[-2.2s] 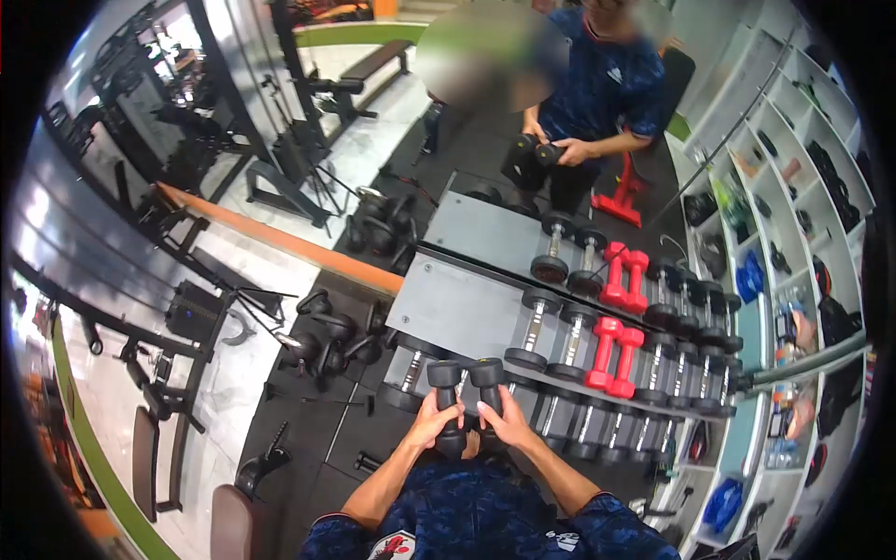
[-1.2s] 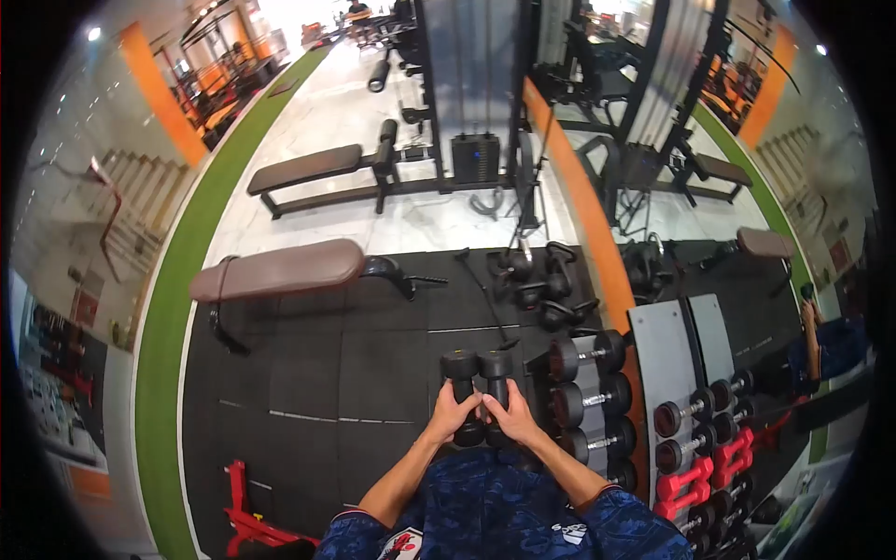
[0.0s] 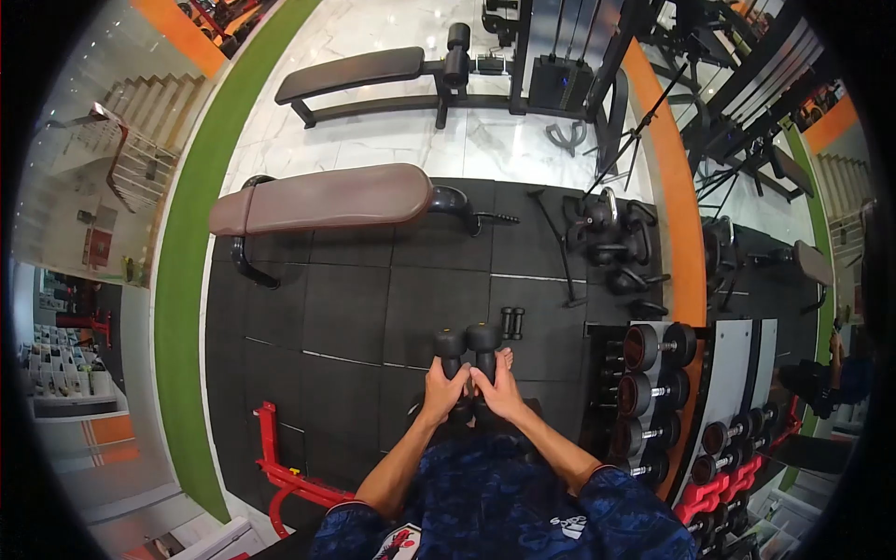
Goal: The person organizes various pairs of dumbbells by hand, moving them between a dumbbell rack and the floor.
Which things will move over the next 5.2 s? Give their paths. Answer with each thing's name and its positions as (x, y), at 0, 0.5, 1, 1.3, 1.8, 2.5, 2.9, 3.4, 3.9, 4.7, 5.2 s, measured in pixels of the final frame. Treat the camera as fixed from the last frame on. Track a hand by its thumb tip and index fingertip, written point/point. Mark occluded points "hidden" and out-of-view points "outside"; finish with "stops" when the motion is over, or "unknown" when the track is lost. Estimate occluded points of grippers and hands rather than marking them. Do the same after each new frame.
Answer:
small black dumbbell: (452, 372) (448, 343) (454, 327) (470, 324) (479, 321) stops
small black dumbbell: (484, 367) (474, 343) (472, 330) (484, 323) (494, 322) stops
left hand: (467, 365)/(459, 362) (459, 337)/(450, 332) (460, 324)/(456, 320) (473, 321)/(469, 320) (484, 318)/(476, 316) (478, 323)/(474, 324) (464, 325)/(461, 330) (480, 345)/(477, 347) (581, 441)/(577, 440) (682, 464)/(677, 462) (729, 446)/(731, 430)
right hand: (474, 371)/(485, 355) (463, 340)/(477, 336) (465, 324)/(477, 324) (478, 318)/(490, 317) (487, 319)/(499, 318) (492, 326)/(499, 322) (527, 347)/(530, 344) (517, 441)/(522, 438) (563, 501)/(570, 499) (653, 501)/(654, 497) (708, 481)/(709, 479)

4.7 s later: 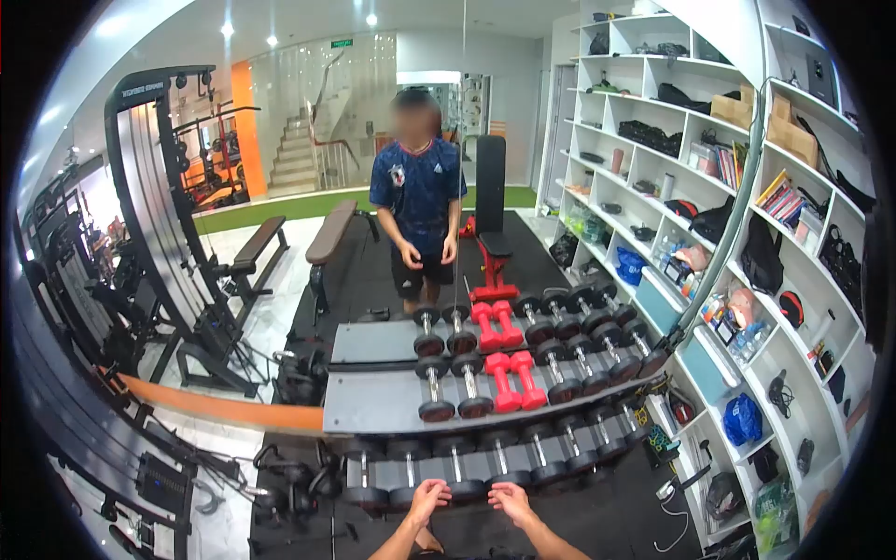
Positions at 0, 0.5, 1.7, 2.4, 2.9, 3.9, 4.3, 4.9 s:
2.5 kg chrome-handled dumbbell: (434, 389) (434, 389) (432, 397) (436, 398) (430, 425) (453, 526) outside hidden
2.5 kg chrome-handled dumbbell: (470, 385) (470, 385) (469, 391) (472, 392) (479, 411) (485, 474) outside outside
left hand: (442, 483)/(444, 483) (428, 414)/(415, 411) (439, 389)/(439, 395) (441, 390)/(440, 396) (445, 418)/(438, 422) (453, 516)/(458, 517) outside unknown
right hand: (494, 492)/(493, 487) (470, 425)/(470, 421) (460, 390)/(466, 392) (461, 389)/(464, 392) (462, 410)/(469, 412) (470, 491)/(486, 488) outside outside

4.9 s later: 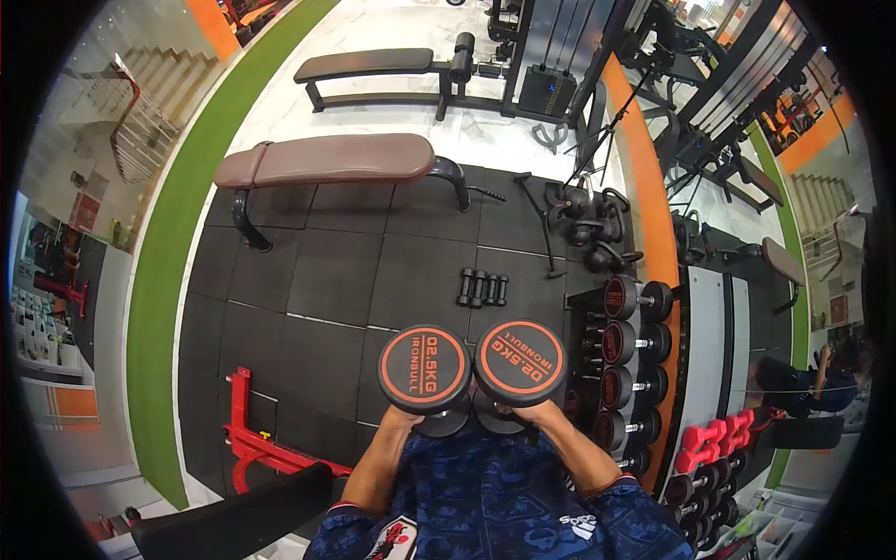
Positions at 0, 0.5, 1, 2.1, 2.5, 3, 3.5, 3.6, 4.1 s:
2.5 kg chrome-handled dumbbell: (431, 391) (396, 295) (383, 253) (423, 280) stops
2.5 kg chrome-handled dumbbell: (512, 385) (469, 280) (436, 233) (448, 280) stops
left hand: (435, 372)/(436, 383) (405, 263)/(404, 279) (403, 230)/(388, 235) (432, 269)/(429, 271) (433, 271)/(430, 273) (435, 274)/(427, 274) (433, 262)/(428, 264) (430, 255)/(425, 258) (443, 233)/(437, 238)
right hand: (490, 393)/(488, 382) (450, 284)/(449, 271) (423, 225)/(427, 225) (443, 274)/(445, 276) (444, 278)/(444, 282) (442, 277)/(449, 283) (451, 274)/(454, 277) (465, 279)/(466, 284) (464, 371)/(459, 372)

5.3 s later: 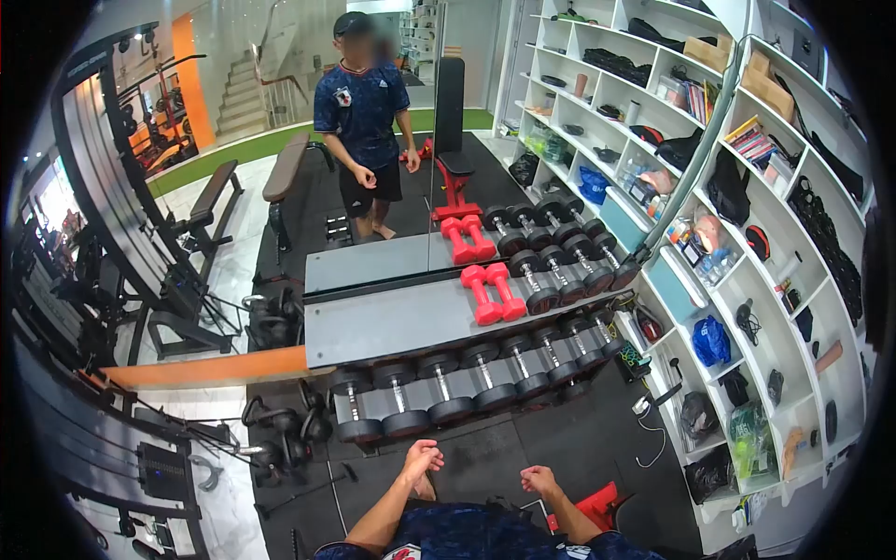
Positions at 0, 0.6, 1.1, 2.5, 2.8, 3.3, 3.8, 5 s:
red hex dumbbell: (480, 295) (480, 295) (481, 292) (472, 298) (472, 297) (475, 299) (475, 364) outside
red hex dumbbell: (505, 291) (505, 291) (503, 291) (501, 291) (501, 291) (501, 292) (502, 303) outside
left hand: (437, 452)/(435, 444) (457, 359)/(456, 358) (489, 293)/(472, 296) (478, 293)/(477, 296) (478, 292)/(477, 295) (481, 294)/(480, 296) (480, 353)/(477, 354) outside
right hand: (522, 473)/(521, 474) (519, 337)/(519, 336) (501, 296)/(508, 288) (492, 287)/(494, 290) (493, 287)/(494, 289) (493, 289)/(495, 289) (494, 305)/(496, 304) outside

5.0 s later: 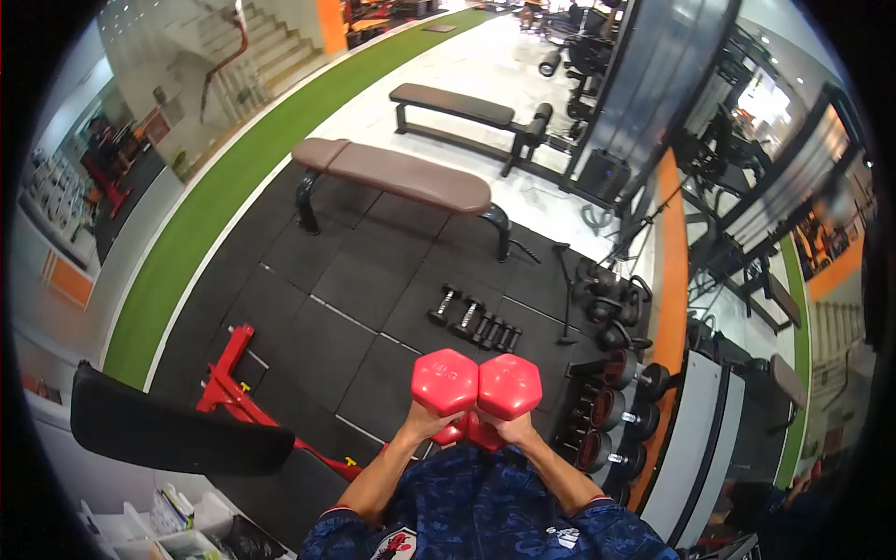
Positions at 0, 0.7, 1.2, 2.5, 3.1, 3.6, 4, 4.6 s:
red hex dumbbell: (447, 396) (359, 249) (347, 208) (411, 281) stops
red hex dumbbell: (501, 399) (400, 241) (376, 222) (424, 291) (427, 294) stops
left hand: (467, 408)/(463, 392) (376, 259)/(372, 250) (357, 218)/(357, 214) (417, 284)/(416, 285) (419, 291)/(418, 292) (420, 289)/(414, 289) (404, 280)/(400, 278) (404, 228)/(405, 241)
right hand: (473, 412)/(481, 395) (382, 255)/(384, 238) (361, 225)/(368, 218) (420, 287)/(421, 288) (423, 290)/(424, 292) (423, 290)/(432, 300) (425, 283)/(434, 289) (436, 315)/(436, 323)

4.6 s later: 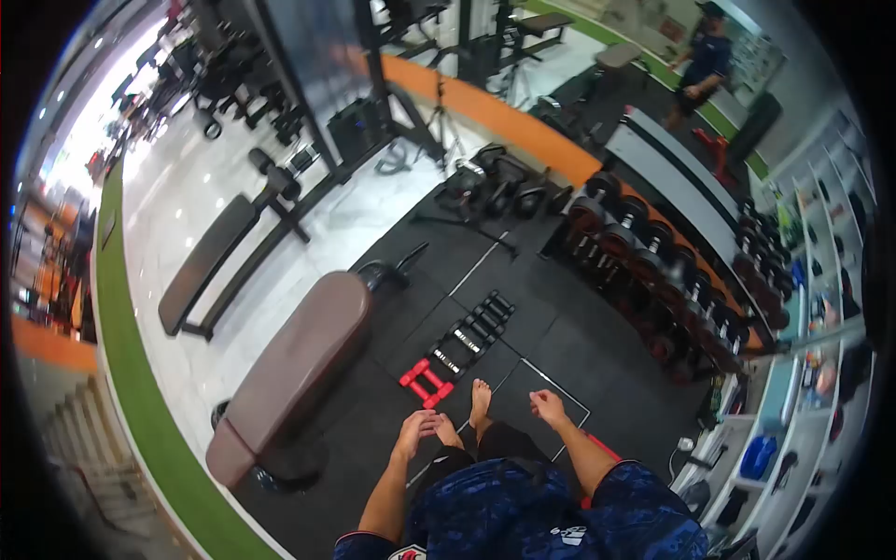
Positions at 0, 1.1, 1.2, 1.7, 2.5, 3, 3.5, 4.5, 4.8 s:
5 kg chrome-handled dumbbell: hidden (743, 252) (743, 252) (743, 252) (743, 252) (743, 252) (745, 251) (751, 288) (741, 329)
left hand: (423, 413)/(434, 413) (678, 366)/(674, 367) (691, 357)/(687, 359) (732, 298)/(729, 299) (766, 251)/(760, 246) (749, 254)/(740, 245) (750, 254)/(748, 252) (756, 283)/(754, 285) (745, 319)/(743, 322)
right hand: (530, 394)/(533, 395) (693, 411)/(690, 410) (704, 400)/(701, 398) (745, 344)/(741, 344) (762, 268)/(764, 269) (752, 262)/(750, 266) (754, 263)/(754, 266) (752, 264)/(754, 267) (749, 278)/(755, 279)

